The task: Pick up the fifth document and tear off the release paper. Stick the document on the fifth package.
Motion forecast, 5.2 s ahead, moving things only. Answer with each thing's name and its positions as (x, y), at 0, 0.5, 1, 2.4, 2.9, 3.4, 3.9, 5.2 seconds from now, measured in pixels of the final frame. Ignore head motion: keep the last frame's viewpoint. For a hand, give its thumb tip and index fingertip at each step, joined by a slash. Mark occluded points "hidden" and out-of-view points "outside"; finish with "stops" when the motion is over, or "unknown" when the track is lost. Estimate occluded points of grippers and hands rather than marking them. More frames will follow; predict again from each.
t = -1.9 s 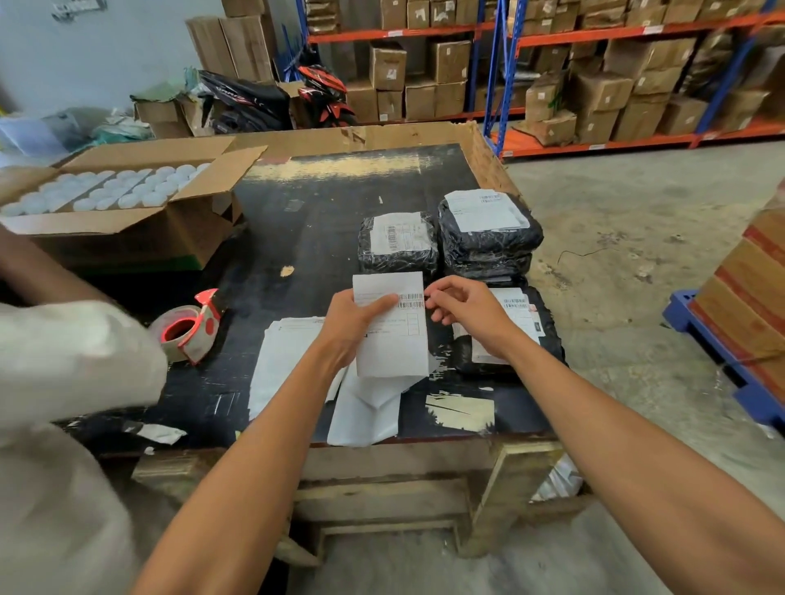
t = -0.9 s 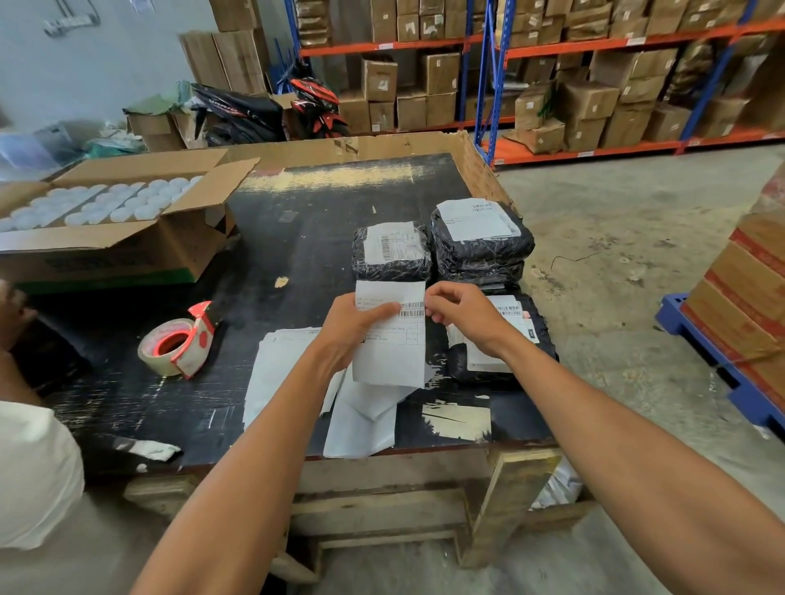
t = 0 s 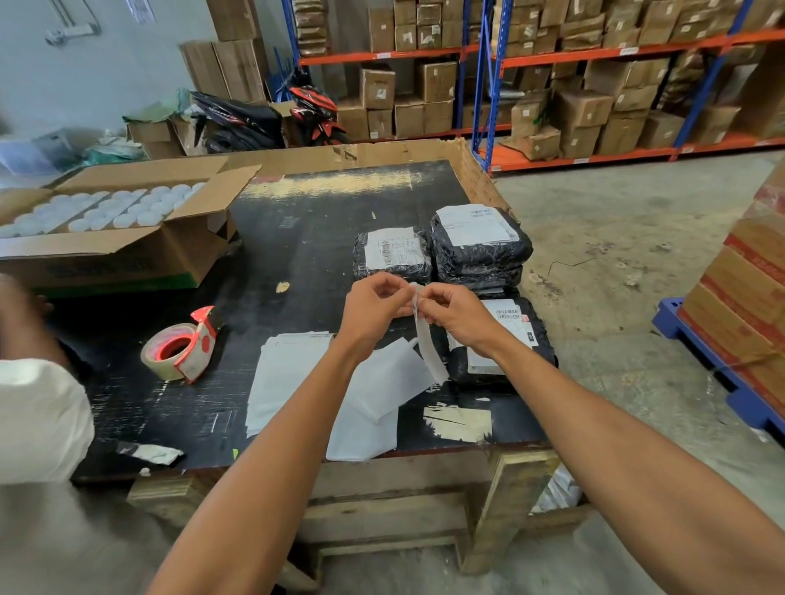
white shipping label: (426, 337) (426, 322) (403, 289) (340, 275) (418, 281) (391, 264) (384, 238) (387, 245)
translucent release paper: hidden hidden (430, 330) (391, 379) stops
left hand: (413, 291)/(411, 293) (409, 289)/(411, 288) (378, 285)/(382, 280) (318, 280)/(317, 271) (372, 256)/(378, 258) (362, 275)/(363, 271) (361, 246)/(359, 244) (361, 249)/(360, 249)
right hand: (416, 304)/(415, 313) (421, 275)/(417, 282) (434, 295)/(433, 278) (402, 314)/(407, 289) (450, 279)/(444, 277) (423, 271)/(429, 255) (414, 249)/(411, 240) (413, 251)/(412, 246)

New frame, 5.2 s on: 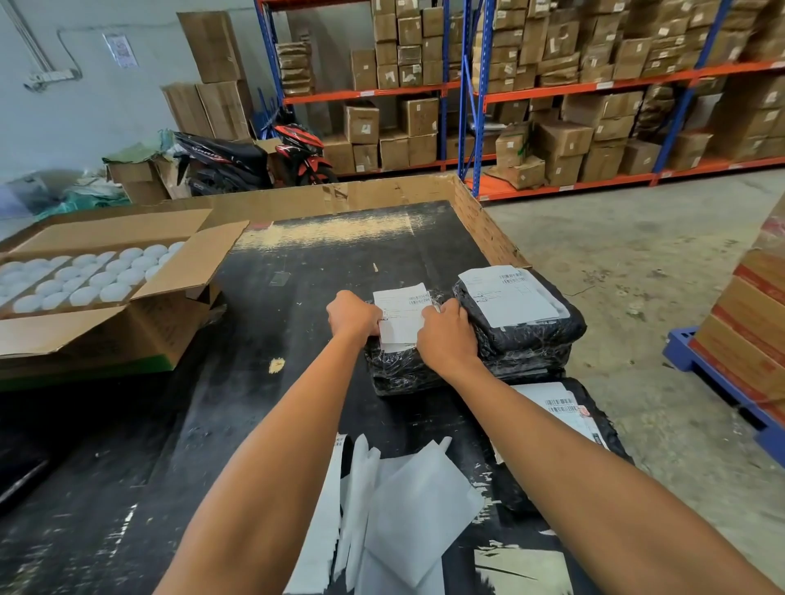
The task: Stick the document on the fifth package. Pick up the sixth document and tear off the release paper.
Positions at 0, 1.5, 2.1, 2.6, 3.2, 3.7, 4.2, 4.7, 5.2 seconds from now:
white shipping label: (402, 315) (403, 318) (389, 321) (419, 265) (556, 421) (535, 404) (569, 398) stops
black plastic-wrapped package: (405, 334) (404, 333) (394, 337) (425, 278) (568, 441) (547, 425) (569, 417) stops
white shipping label: (321, 521) (321, 521) (321, 521) (321, 521) (321, 521) (321, 521) (300, 537) (303, 526) (381, 464)
left hand: (371, 321)/(370, 320) (389, 302)/(361, 295) (361, 317)/(351, 317) (417, 389)/(414, 350) (427, 410)/(412, 363) (422, 416)/(412, 373) (291, 453)/(307, 439) (294, 457)/(293, 440) (365, 413)/(372, 402)
right hand: (436, 324)/(432, 315) (420, 309)/(425, 290) (402, 298)/(438, 299) (450, 238)/(476, 249) (593, 395)/(597, 389) (580, 388)/(593, 374) (352, 461)/(359, 483) (344, 455)/(350, 463) (407, 423)/(399, 406)

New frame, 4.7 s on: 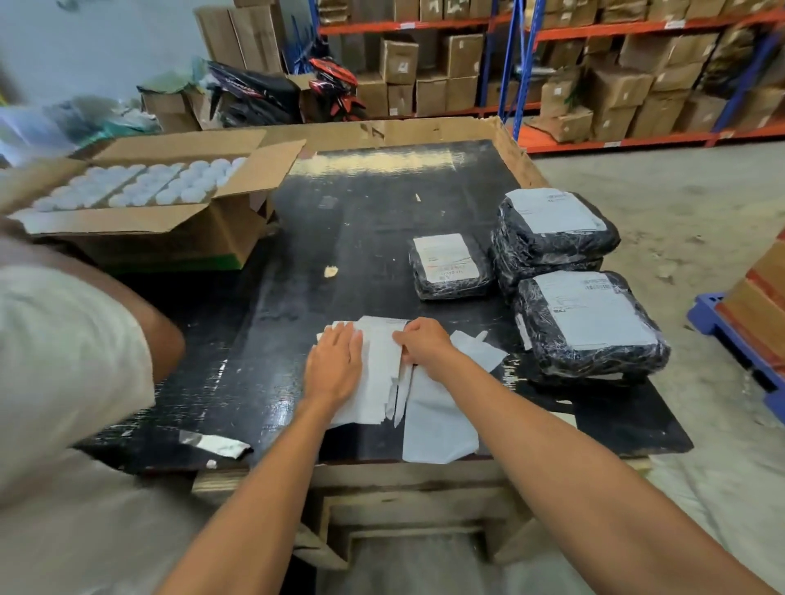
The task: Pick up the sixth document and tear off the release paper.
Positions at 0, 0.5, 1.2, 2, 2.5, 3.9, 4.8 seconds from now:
white shipping label: (370, 368) (444, 310) (497, 320) (484, 294) (470, 308) (493, 305) (526, 300)
left hand: (354, 333)/(350, 326) (422, 294)/(426, 288) (474, 305)/(474, 297) (441, 260)/(429, 249) (459, 288)/(448, 282) (478, 286)/(440, 254) (487, 268)/(482, 264)
right hand: (394, 337)/(401, 341) (454, 306)/(448, 293) (483, 280)/(482, 266) (488, 286)/(490, 284) (492, 277)/(486, 281) stops

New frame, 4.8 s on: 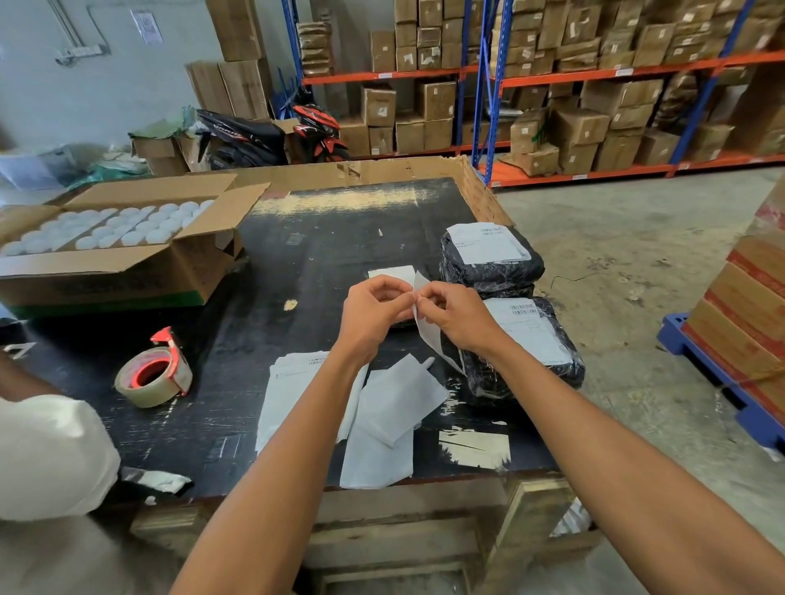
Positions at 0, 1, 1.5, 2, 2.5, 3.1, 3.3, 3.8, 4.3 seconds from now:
white shipping label: (430, 326) (407, 324) (401, 326) (408, 327) (428, 326) (430, 304) (425, 295) (415, 273) (384, 289)
translucent release paper: hidden hidden hidden hidden hidden hidden hidden (436, 321) (430, 276)
left hand: (416, 298)/(411, 294) (410, 294)/(404, 284) (410, 299)/(401, 283) (415, 299)/(405, 282) (420, 289)/(417, 293) (409, 292)/(414, 292) (406, 290)/(410, 291) (399, 282)/(402, 277) (349, 302)/(350, 292)
right hand: (418, 301)/(416, 312) (427, 294)/(424, 299) (425, 296)/(422, 301) (425, 294)/(422, 303) (427, 296)/(422, 301) (433, 295)/(428, 303) (433, 291)/(428, 301) (439, 274)/(443, 279) (460, 279)/(442, 275)

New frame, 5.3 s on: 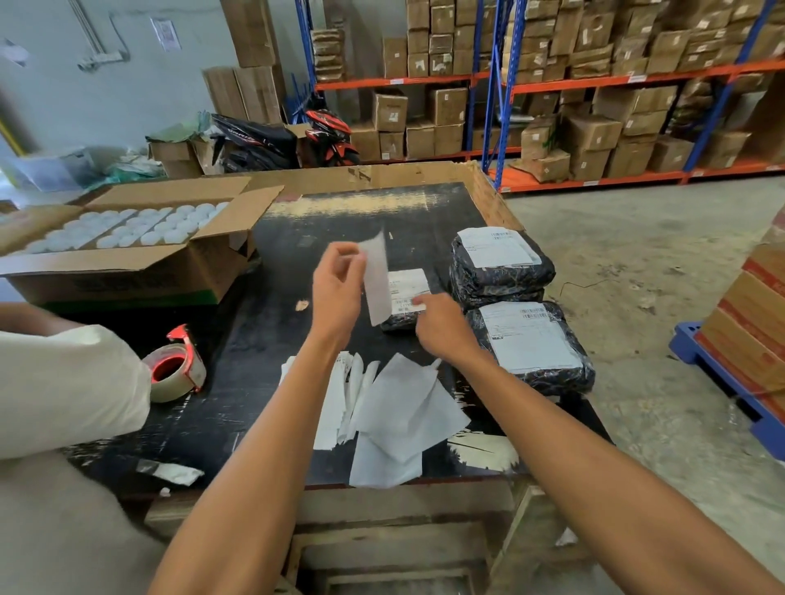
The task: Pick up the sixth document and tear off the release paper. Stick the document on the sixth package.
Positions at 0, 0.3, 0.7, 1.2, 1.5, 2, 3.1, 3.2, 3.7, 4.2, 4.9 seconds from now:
white shipping label: (377, 278) (436, 302) (422, 298) (406, 287) (405, 285) (402, 288) (405, 296) (405, 296) (403, 296) (387, 292) (437, 267)
black plastic-wrapped package: (406, 298) (406, 298) (406, 298) (406, 298) (406, 298) (406, 298) (406, 298) (406, 298) (404, 297) (392, 291) (457, 271)
left hand: (363, 259)/(365, 258) (409, 324)/(417, 325) (385, 306)/(396, 318) (385, 290)/(390, 293) (387, 288)/(375, 285) (382, 288)/(373, 280) (395, 279)/(391, 268) (393, 278)/(389, 268) (382, 288)/(379, 274) (361, 299)/(369, 293) (422, 383)/(406, 363)
right hand: (426, 319)/(413, 308) (441, 263)/(438, 282) (441, 301)/(427, 288) (434, 282)/(422, 286) (432, 281)/(435, 273) (434, 289)/(427, 284) (418, 288)/(413, 272) (414, 282)/(414, 270) (415, 284)/(447, 277) (397, 278)/(431, 267) (465, 243)/(488, 233)

